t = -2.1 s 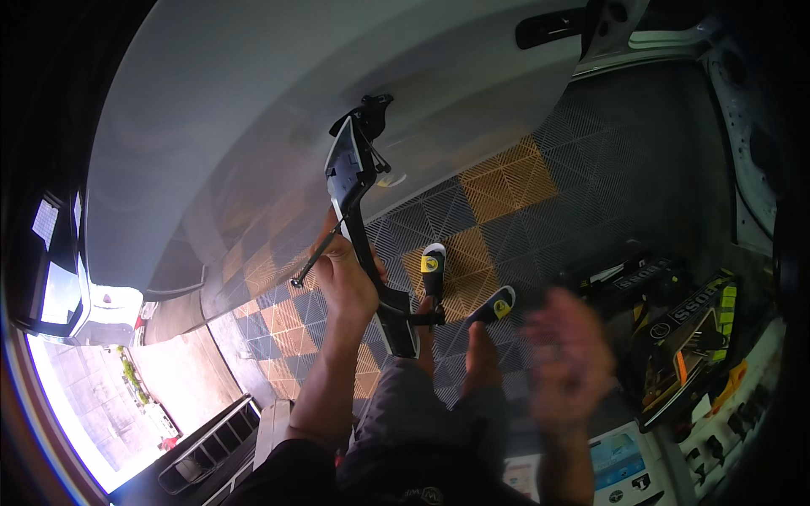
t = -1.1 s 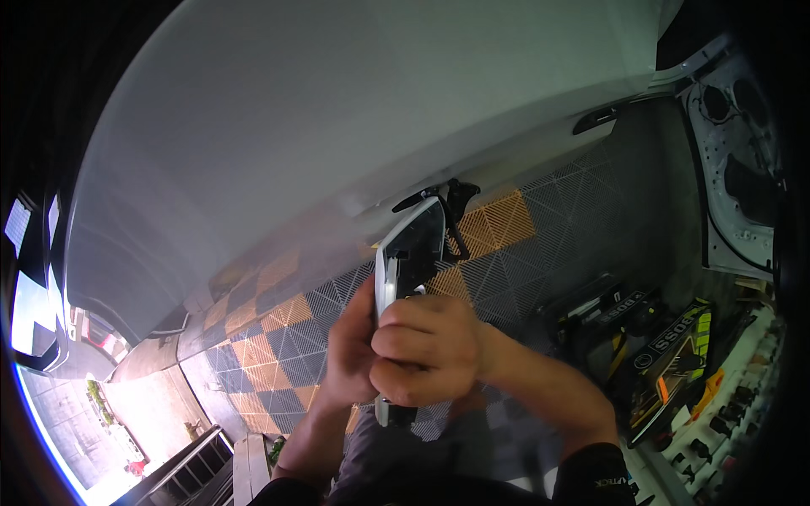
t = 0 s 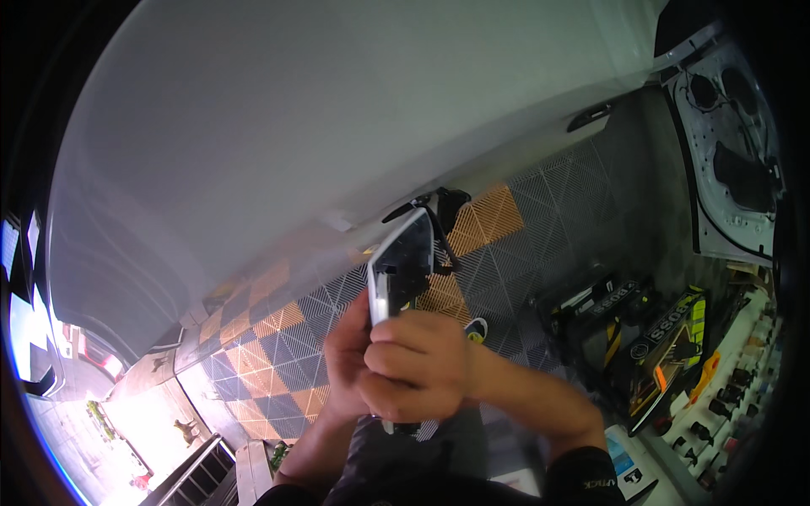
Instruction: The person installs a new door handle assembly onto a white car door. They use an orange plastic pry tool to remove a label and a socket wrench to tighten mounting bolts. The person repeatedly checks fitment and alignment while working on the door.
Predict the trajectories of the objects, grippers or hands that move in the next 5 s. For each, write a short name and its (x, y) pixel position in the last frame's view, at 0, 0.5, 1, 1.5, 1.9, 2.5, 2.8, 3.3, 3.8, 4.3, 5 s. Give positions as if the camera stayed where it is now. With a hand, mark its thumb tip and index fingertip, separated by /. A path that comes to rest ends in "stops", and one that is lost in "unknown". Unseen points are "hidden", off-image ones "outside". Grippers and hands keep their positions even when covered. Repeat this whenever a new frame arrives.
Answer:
black and white car door handle: (397, 286) (418, 292) (431, 289) (436, 286) (409, 300) (415, 326) (431, 309) (426, 286) (442, 263) (429, 259) (427, 253)
small silver screwdriver: hidden (511, 366) (488, 324) (431, 310) (530, 299) (447, 293) (478, 258) (463, 295) (490, 263) (463, 273) (460, 272)
left hand: (394, 344)/(379, 287) (445, 345)/(417, 291) (460, 356)/(417, 282) (452, 350)/(418, 277) (412, 329)/(426, 279) (388, 333)/(441, 315) (438, 331)/(451, 303) (473, 334)/(466, 299) (348, 339)/(368, 248) (337, 320)/(353, 226) (330, 311)/(346, 223)
right hand: (374, 390)/(364, 378) (469, 387)/(502, 374) (458, 350)/(487, 330) (435, 286)/(407, 286) (545, 292)/(539, 272) (433, 282)/(437, 265) (459, 258)/(461, 244) (435, 326)/(435, 248) (456, 298)/(434, 237) (436, 286)/(417, 228) (431, 278)/(419, 221)

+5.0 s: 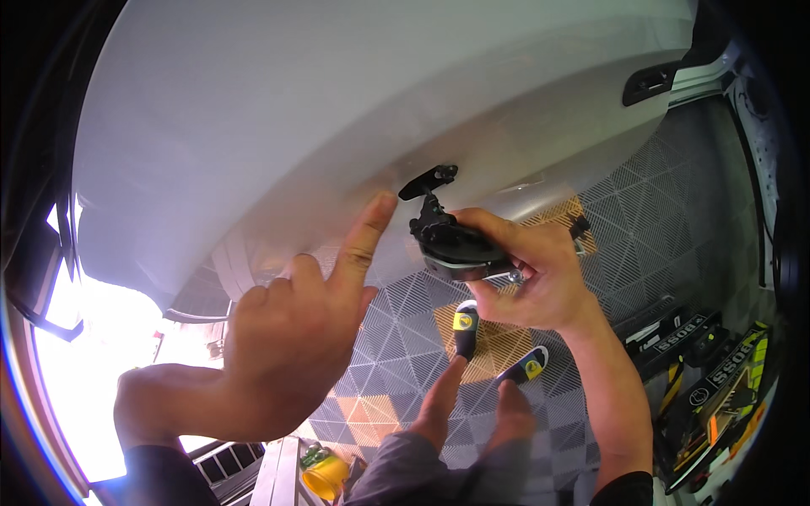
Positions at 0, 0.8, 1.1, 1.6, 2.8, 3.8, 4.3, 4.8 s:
black and white car door handle: (468, 250) (498, 277) (540, 284) (549, 289) (521, 261) (522, 297) (520, 281) (528, 274)
small silver screwdriver: (506, 276) (513, 302) (688, 335) (580, 356) (515, 294) (585, 338) (608, 310) (624, 297)
left hand: (356, 306)/(373, 206) (485, 274)/(452, 189) (483, 273)/(454, 206) (483, 273)/(446, 192) (441, 257)/(432, 212) (393, 247)/(442, 206) (407, 253)/(424, 192) (423, 276)/(441, 218)
right hand: (473, 282)/(458, 210) (499, 302)/(473, 226) (654, 343)/(644, 292) (583, 367)/(566, 334) (533, 321)/(524, 288) (584, 348)/(591, 331) (596, 309)/(603, 318) (617, 299)/(633, 287)

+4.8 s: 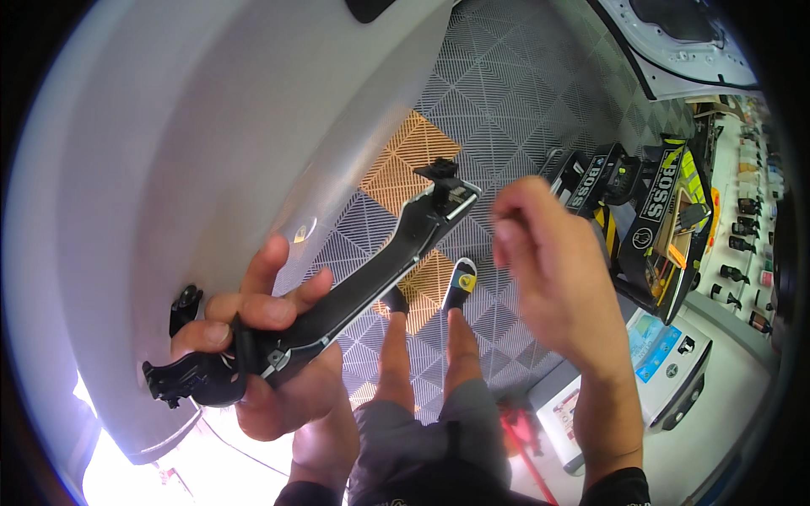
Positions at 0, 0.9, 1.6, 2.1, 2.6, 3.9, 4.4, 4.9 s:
black and white car door handle: (342, 304) (407, 340) (402, 345) (392, 347) (401, 342) (375, 332) (370, 337) (366, 338)
small silver screwdriver: (491, 232) (513, 189) (532, 227) (517, 240) (542, 238) hidden hidden hidden
left hand: (240, 384)/(212, 327) (299, 402)/(312, 277) (533, 282)/(489, 251) (529, 291)/(486, 261) (542, 294)/(493, 256) (529, 254)/(476, 224) (525, 259)/(487, 235) (511, 268)/(477, 240)
right hand: (486, 232)/(499, 208) (501, 240)/(500, 219) (518, 282)/(517, 254) (511, 286)/(510, 262) (524, 292)/(509, 245) (512, 313)/(494, 304) (501, 322)/(492, 319) (495, 336)/(488, 329)

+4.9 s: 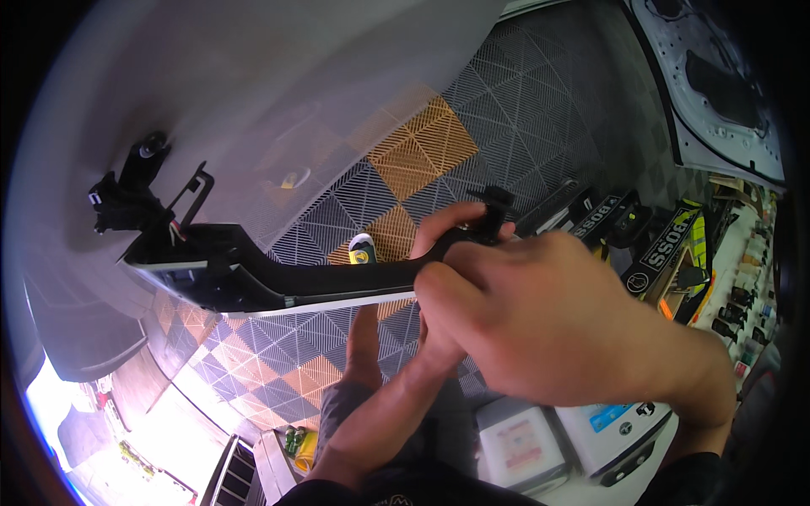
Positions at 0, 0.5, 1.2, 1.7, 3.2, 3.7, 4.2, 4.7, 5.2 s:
black and white car door handle: (332, 285) (344, 270) (345, 268) (341, 271) (401, 298) (475, 312) (443, 311) (432, 308) (425, 293)
small silver screwdriver: hidden hidden hidden hidden (475, 389) (445, 392) (442, 378) (429, 378) (429, 376)
left hand: (508, 253)/(480, 212) (522, 234)/(486, 199) (523, 226)/(486, 196) (518, 240)/(484, 206) (514, 336)/(504, 225) (443, 337)/(483, 227) (448, 319)/(486, 243) (464, 322)/(459, 229) (451, 343)/(463, 217)
right hand: (477, 316)/(473, 303) (458, 298)/(457, 285) (454, 299)/(456, 276) (454, 299)/(464, 281) (585, 306)/(602, 253) (587, 325)/(598, 279) (579, 298)/(553, 272) (556, 305)/(552, 260) (552, 330)/(560, 273)

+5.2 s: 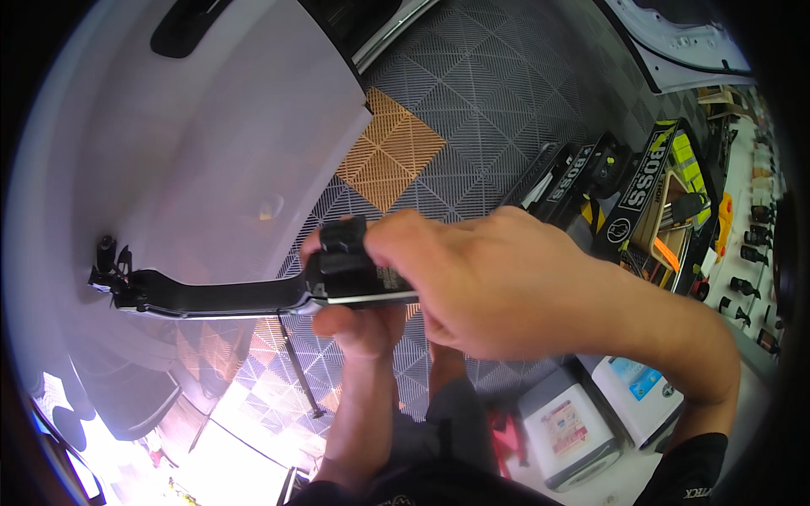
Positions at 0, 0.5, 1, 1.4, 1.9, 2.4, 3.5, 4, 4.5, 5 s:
black and white car door handle: (259, 299) (252, 283) (256, 281) (258, 288) (265, 280) (260, 275) (265, 261) (261, 258) (263, 258) (254, 265)
small silver screwdriver: (299, 369) (305, 356) (308, 356) (301, 352) (291, 346) (302, 338) (310, 327) (309, 328) (309, 324) (303, 319)
orange plastic pry tool: (667, 253) (667, 253) (667, 253) (667, 253) (667, 253) (663, 250) (466, 323) (454, 329) (434, 311) (405, 281)
left hand: (306, 339)/(323, 225) (385, 300)/(365, 250) (392, 287)/(365, 245) (362, 287)/(357, 239) (339, 283)/(337, 230) (328, 289)/(347, 212) (381, 267)/(353, 202) (382, 272)/(355, 201) (379, 271)/(356, 216) (358, 233)/(328, 191)
right hand: (433, 316)/(400, 254) (371, 312)/(343, 245) (371, 276)/(377, 261) (364, 274)/(360, 238) (681, 266)/(679, 256) (666, 258)/(663, 248) (477, 298)/(433, 319) (468, 303)/(436, 330) (440, 289)/(418, 310) (414, 281)/(385, 296)

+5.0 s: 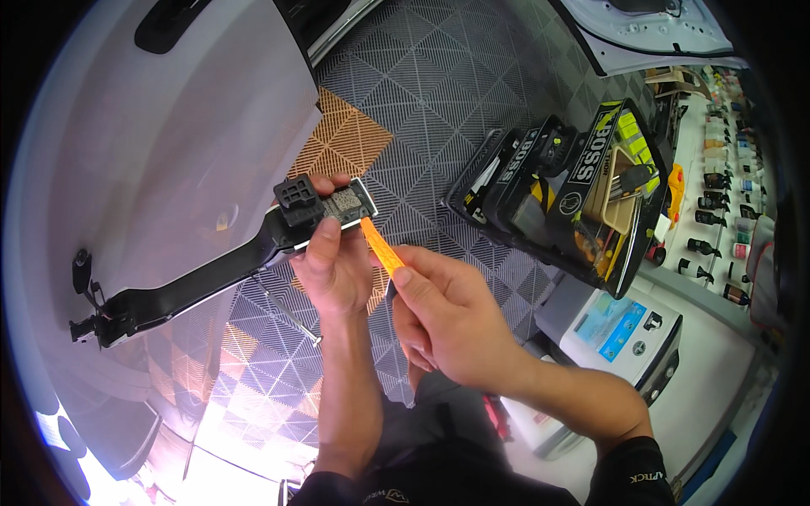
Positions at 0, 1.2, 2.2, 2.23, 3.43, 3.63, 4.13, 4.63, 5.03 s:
black and white car door handle: (234, 266) (225, 246) (224, 240) (223, 240) (218, 235) (220, 241) (219, 238) (226, 223) (228, 220)
small silver screwdriver: (289, 314) (283, 293) (283, 284) (283, 284) (288, 270) (287, 275) (291, 265) stops
orange plastic pry tool: (390, 261) (397, 275) (409, 257) (412, 253) (414, 234) (408, 249) (359, 183) (416, 242) (426, 240)
left hand: (334, 223)/(300, 187) (342, 230)/(301, 180) (342, 215)/(312, 168) (343, 217)/(314, 172) (344, 204)/(313, 152) (340, 204)/(306, 156) (336, 185)/(305, 143) (342, 196)/(312, 141) (351, 204)/(324, 138)
right hand: (396, 261)/(368, 279) (365, 229)/(353, 249) (362, 211)/(355, 232) (362, 210)/(356, 230) (357, 195)/(355, 212) (343, 196)/(348, 219) (351, 187)/(364, 206) (395, 207)/(366, 211) (398, 202)/(376, 225)

